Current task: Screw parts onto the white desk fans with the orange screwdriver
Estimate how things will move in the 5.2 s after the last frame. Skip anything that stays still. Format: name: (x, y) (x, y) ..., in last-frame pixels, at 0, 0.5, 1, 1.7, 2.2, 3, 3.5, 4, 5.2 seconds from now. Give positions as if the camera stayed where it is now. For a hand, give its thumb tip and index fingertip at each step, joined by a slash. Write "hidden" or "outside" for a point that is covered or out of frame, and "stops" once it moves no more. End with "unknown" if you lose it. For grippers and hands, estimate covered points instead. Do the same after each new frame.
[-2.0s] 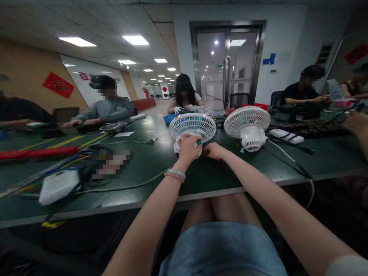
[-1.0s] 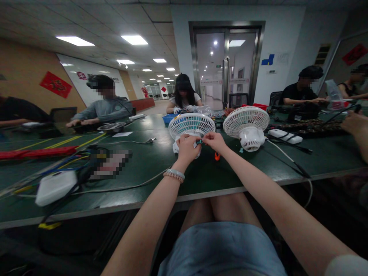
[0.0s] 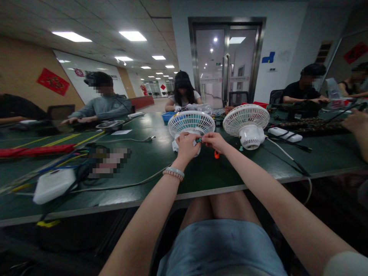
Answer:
orange and black screwdriver: (217, 153) (217, 153) (217, 153) (224, 143) (228, 129) (223, 130) stops
right hand: (201, 140)/(203, 140) (201, 140)/(203, 140) (203, 138)/(203, 141) (224, 147)/(220, 143) (235, 122)/(237, 116) (230, 125)/(233, 123) (229, 126)/(232, 123) (232, 128)/(230, 123) (236, 126)/(229, 122)

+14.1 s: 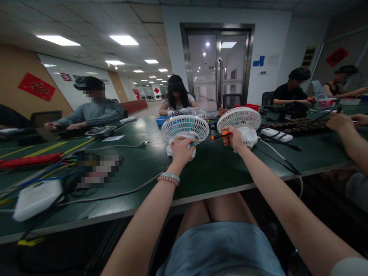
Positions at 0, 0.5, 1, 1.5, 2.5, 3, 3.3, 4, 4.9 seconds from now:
orange and black screwdriver: (218, 136) (218, 136) (218, 135) (218, 134) (218, 135) (218, 135) (219, 139) (218, 149) (220, 151)
right hand: (229, 127)/(223, 130) (228, 126)/(223, 130) (227, 127)/(223, 129) (229, 128)/(223, 128) (227, 127)/(224, 131) (226, 126)/(227, 135) (221, 132)/(225, 140) (213, 154)/(221, 157) (221, 155)/(223, 149)

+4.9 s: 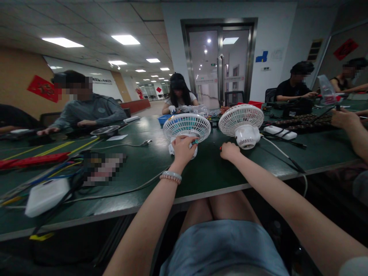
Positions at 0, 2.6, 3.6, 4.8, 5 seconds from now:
left hand: (196, 144)/(197, 139) (195, 145)/(197, 139) (190, 143)/(189, 136) (181, 139)/(170, 143) (180, 139)/(169, 143)
right hand: (222, 153)/(225, 147) (230, 131)/(225, 132) (207, 145)/(205, 146) (202, 149)/(198, 144) (199, 150)/(197, 145)

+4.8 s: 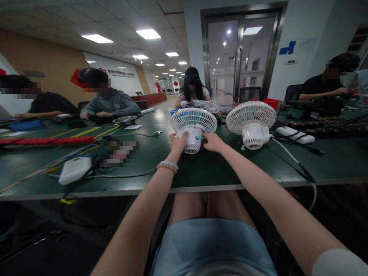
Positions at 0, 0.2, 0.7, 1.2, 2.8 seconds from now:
left hand: (186, 133)/(176, 135) (185, 133)/(175, 136) (181, 135)/(178, 137) (183, 134)/(172, 129) (185, 134)/(171, 124)
right hand: (205, 144)/(202, 139) (202, 146)/(201, 140) (201, 147)/(202, 142) (204, 146)/(203, 143) (206, 151)/(205, 149)

